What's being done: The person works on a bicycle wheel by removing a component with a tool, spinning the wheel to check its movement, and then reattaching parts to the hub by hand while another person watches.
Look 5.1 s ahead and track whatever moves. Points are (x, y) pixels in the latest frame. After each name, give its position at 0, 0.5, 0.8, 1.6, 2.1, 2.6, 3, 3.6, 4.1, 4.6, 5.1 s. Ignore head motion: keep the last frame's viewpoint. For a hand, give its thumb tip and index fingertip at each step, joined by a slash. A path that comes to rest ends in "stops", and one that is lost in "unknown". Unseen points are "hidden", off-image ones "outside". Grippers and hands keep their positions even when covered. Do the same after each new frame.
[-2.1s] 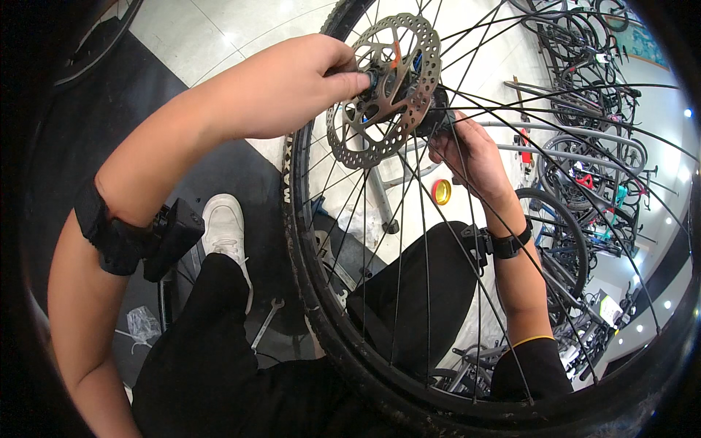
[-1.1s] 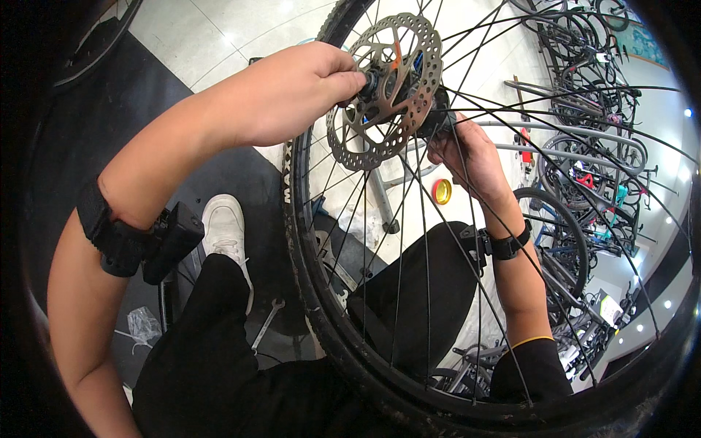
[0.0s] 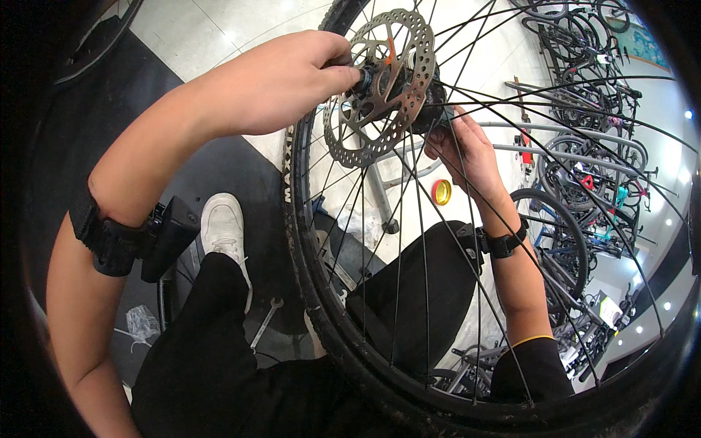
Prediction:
bicycle wheel with knobby tire and disc rotor: (418, 106) (419, 107) (419, 107) (418, 106) (417, 105) (416, 102) (414, 100) (395, 90) (397, 93) (401, 94) (406, 93)
left hand: (352, 76)/(334, 86) (351, 76)/(344, 72) (352, 72)/(334, 90) (354, 68)/(332, 87) (356, 67)/(335, 84) (348, 74)/(342, 64) (349, 77)/(343, 69) (337, 69)/(322, 80) (332, 74)/(320, 77) (337, 77)/(321, 80) (340, 74)/(327, 75)
right hand: (453, 116)/(433, 107) (457, 112)/(439, 113) (455, 111)/(438, 110) (453, 110)/(443, 131) (454, 109)/(440, 125) (454, 101)/(436, 124) (453, 97)/(437, 123) (441, 91)/(432, 119) (447, 90)/(428, 116) (438, 95)/(427, 122) (449, 92)/(436, 118)

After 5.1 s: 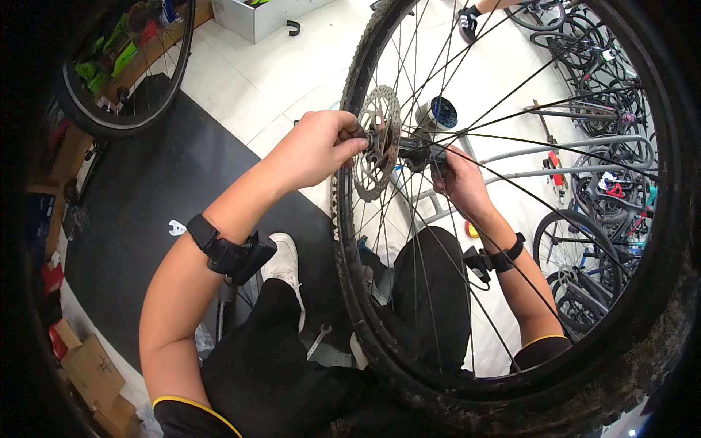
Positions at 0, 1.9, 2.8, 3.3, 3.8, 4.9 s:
left hand: (360, 144)/(352, 144) (357, 128)/(347, 147) (360, 140)/(351, 150) (358, 136)/(350, 144) (360, 134)/(347, 146) (359, 140)/(352, 141)

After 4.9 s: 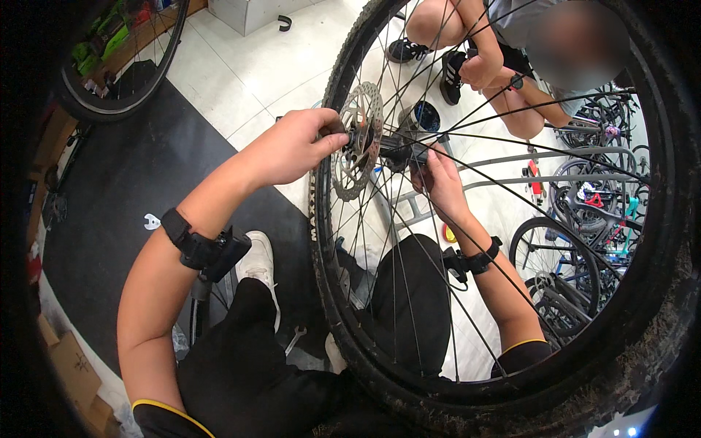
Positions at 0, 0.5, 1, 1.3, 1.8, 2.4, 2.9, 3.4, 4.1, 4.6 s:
left hand: (345, 137)/(337, 138) (345, 137)/(338, 144) (342, 143)/(339, 140) (331, 148)/(333, 136) (340, 139)/(336, 136) (344, 133)/(336, 143) (340, 136)/(329, 137) (340, 130)/(326, 143) (334, 136)/(322, 151) (334, 142)/(325, 141)

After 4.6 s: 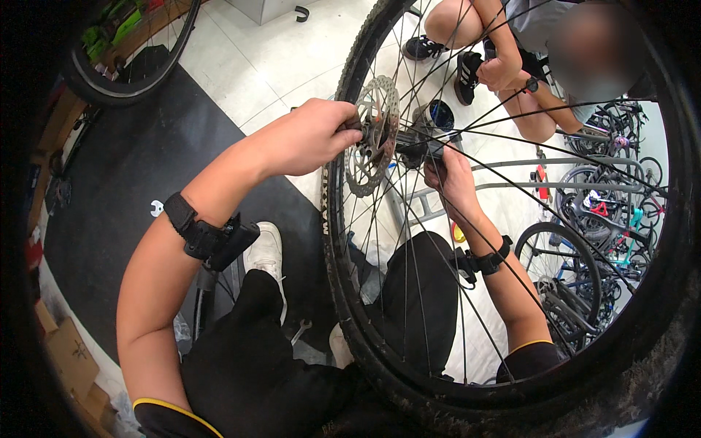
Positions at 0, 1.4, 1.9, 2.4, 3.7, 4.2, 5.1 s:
bicycle wheel with knobby tire and disc rotor: (407, 143) (404, 143) (413, 145) (413, 145) (421, 157) (368, 132) (367, 148)
left hand: (358, 134)/(348, 133) (359, 131)/(343, 147) (367, 130)/(351, 148) (368, 131)/(353, 145) (299, 96)/(286, 102) unknown
right hand: (443, 146)/(432, 156) (442, 143)/(428, 143) (447, 144)/(436, 157) (447, 149)/(440, 153) (419, 137)/(411, 131) (420, 130)/(413, 132) (410, 151)/(404, 154)

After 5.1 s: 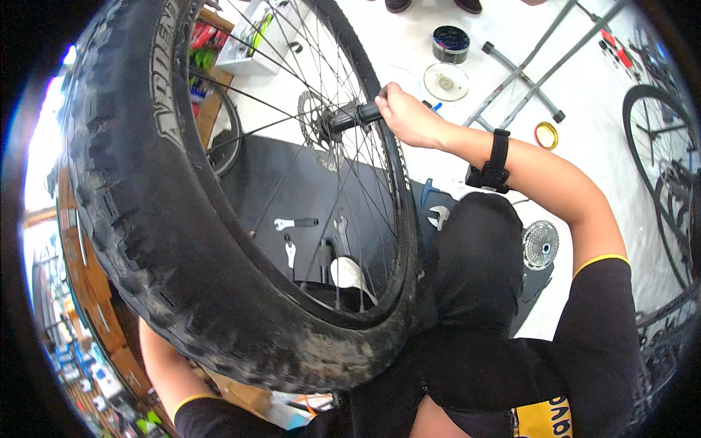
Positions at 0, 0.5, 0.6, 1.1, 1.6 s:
bicycle wheel with knobby tire and disc rotor: (342, 119) (332, 118) (339, 115) (323, 133) (308, 141)
left hand: (204, 193)/(207, 176) (288, 123)/(291, 126) (299, 129)/(307, 131) (294, 141)/(296, 140) (262, 154)/(262, 152)
right hand: (373, 99)/(381, 101) (371, 95)/(379, 100) (375, 93)/(384, 102) (360, 106)/(371, 119) (368, 125)/(356, 119)

